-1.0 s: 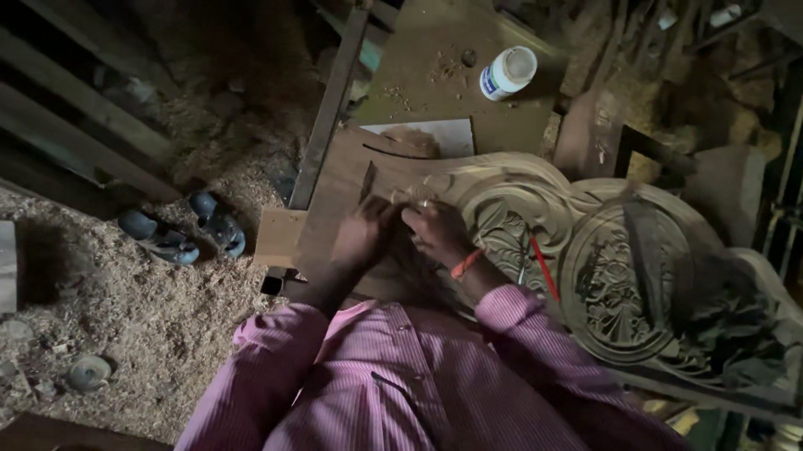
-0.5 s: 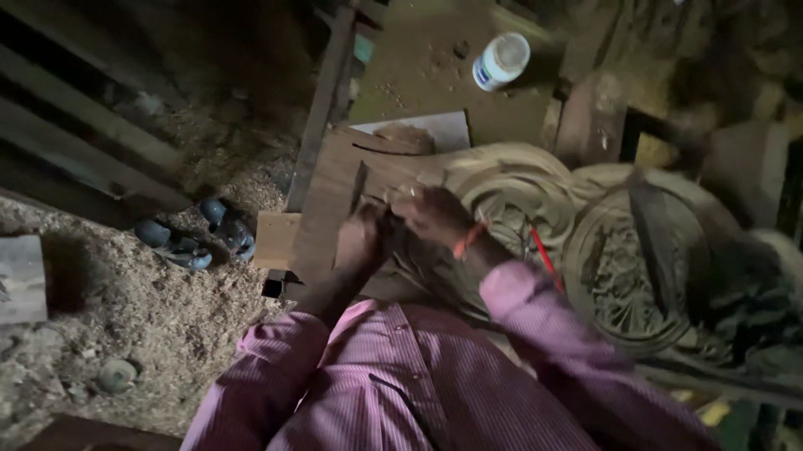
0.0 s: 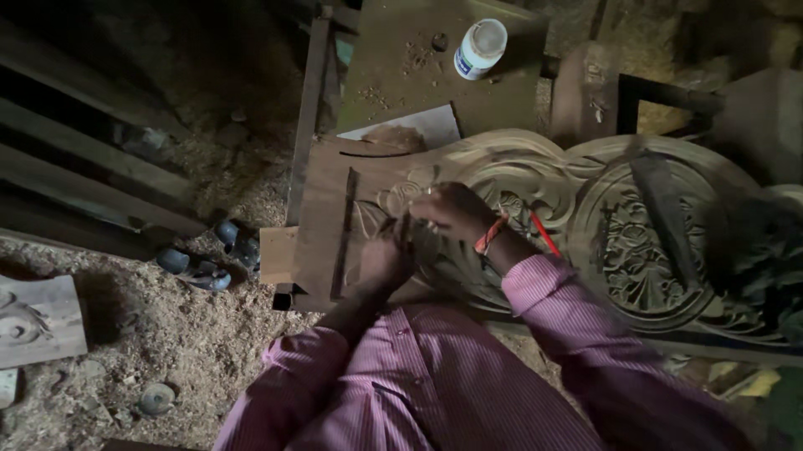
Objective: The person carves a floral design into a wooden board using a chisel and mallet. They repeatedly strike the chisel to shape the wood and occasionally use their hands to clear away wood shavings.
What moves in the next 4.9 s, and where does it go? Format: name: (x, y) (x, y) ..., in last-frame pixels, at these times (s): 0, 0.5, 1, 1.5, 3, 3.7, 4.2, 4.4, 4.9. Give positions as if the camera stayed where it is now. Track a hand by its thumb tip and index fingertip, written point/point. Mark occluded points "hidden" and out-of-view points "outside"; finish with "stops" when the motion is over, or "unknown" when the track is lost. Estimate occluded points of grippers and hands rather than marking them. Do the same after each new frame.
small dark metal carving chisel: (405, 225) (429, 215) (419, 205) (411, 212) (399, 243) (405, 206) (414, 204) (413, 209) (406, 223)
left hand: (410, 241)/(403, 209) (418, 226)/(423, 207) (416, 209)/(422, 196) (399, 208)/(414, 206) (386, 242)/(399, 235) (396, 215)/(399, 206) (400, 211)/(404, 209) (404, 210)/(406, 206) (391, 232)/(399, 224)
right hand: (428, 220)/(418, 214) (426, 220)/(434, 216) (420, 213)/(421, 210) (402, 224)/(409, 216) (389, 264)/(399, 243) (413, 216)/(414, 215) (415, 217)/(419, 215) (410, 214)/(417, 215) (400, 236)/(408, 234)

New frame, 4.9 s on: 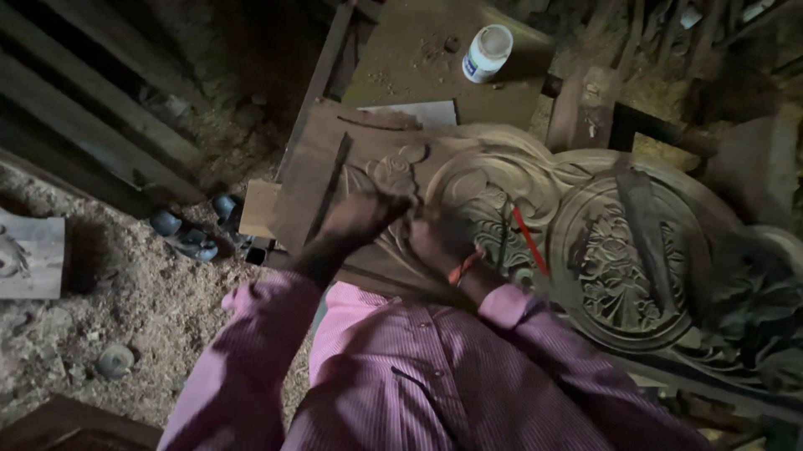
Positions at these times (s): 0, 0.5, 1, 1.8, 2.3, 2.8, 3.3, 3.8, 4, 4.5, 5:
small dark metal carving chisel: (413, 209) (401, 219) (396, 227) (412, 193) (412, 195) (415, 195) (412, 204) (409, 210) (390, 245) (407, 233) (396, 235)
left hand: (397, 213)/(406, 207) (391, 223)/(402, 211) (384, 230)/(398, 215) (409, 202)/(411, 190) (410, 198)/(412, 197) (409, 203)/(411, 198) (404, 209)/(410, 202) (399, 215)/(409, 208) (388, 238)/(397, 232) (393, 236)/(400, 221) (400, 236)/(388, 232)
right hand: (403, 222)/(412, 222) (403, 233)/(410, 232) (401, 237)/(403, 224) (421, 210)/(426, 212) (423, 211)/(424, 210) (425, 208)/(425, 209) (421, 216)/(423, 215) (415, 229)/(418, 227) (401, 253)/(401, 244) (417, 249)/(411, 236) (406, 237)/(401, 231)

